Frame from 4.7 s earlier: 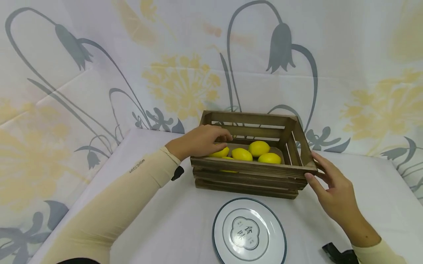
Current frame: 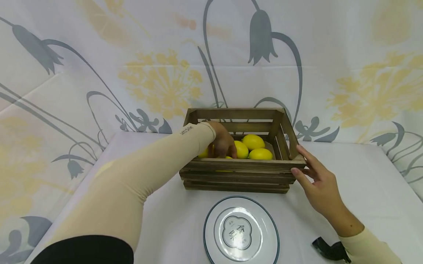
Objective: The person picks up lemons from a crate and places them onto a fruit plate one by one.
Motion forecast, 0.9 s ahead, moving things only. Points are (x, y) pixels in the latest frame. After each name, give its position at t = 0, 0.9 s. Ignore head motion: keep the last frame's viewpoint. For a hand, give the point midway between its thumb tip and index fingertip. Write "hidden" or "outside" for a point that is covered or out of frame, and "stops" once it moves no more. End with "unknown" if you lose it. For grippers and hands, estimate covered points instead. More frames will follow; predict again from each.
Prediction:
yellow lemon: (225, 161) (235, 155)
left hand: (230, 160) (239, 156)

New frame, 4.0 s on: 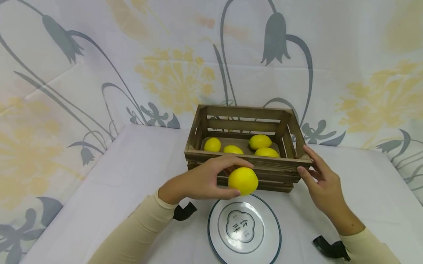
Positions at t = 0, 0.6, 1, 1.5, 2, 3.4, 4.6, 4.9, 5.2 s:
yellow lemon: (243, 181) (245, 197) (243, 199) (243, 203) (245, 205) (244, 205) (241, 200) stops
left hand: (248, 181) (251, 196) (250, 199) (250, 202) (250, 205) (250, 204) (256, 198) (254, 188) (253, 172)

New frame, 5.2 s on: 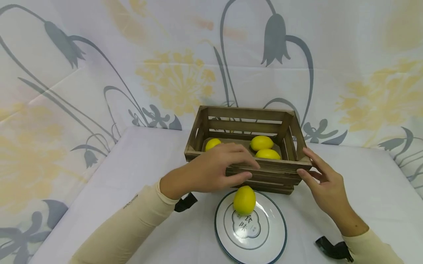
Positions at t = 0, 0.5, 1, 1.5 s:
left hand: (255, 172) (265, 149) (266, 130) (274, 122)

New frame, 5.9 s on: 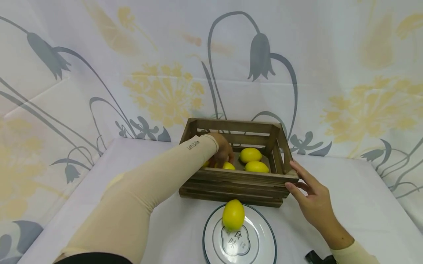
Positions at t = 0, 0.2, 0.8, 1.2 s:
yellow lemon with green tip: (227, 167) (228, 166) (233, 161) (237, 150)
left hand: (228, 168) (228, 168) (235, 162) (238, 151)

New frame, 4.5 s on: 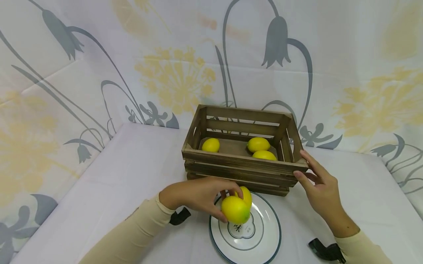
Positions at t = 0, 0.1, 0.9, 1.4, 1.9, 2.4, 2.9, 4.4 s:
left hand: (236, 210) (235, 211) (232, 215) (233, 217) (235, 216) (236, 218) (237, 218) (232, 174)

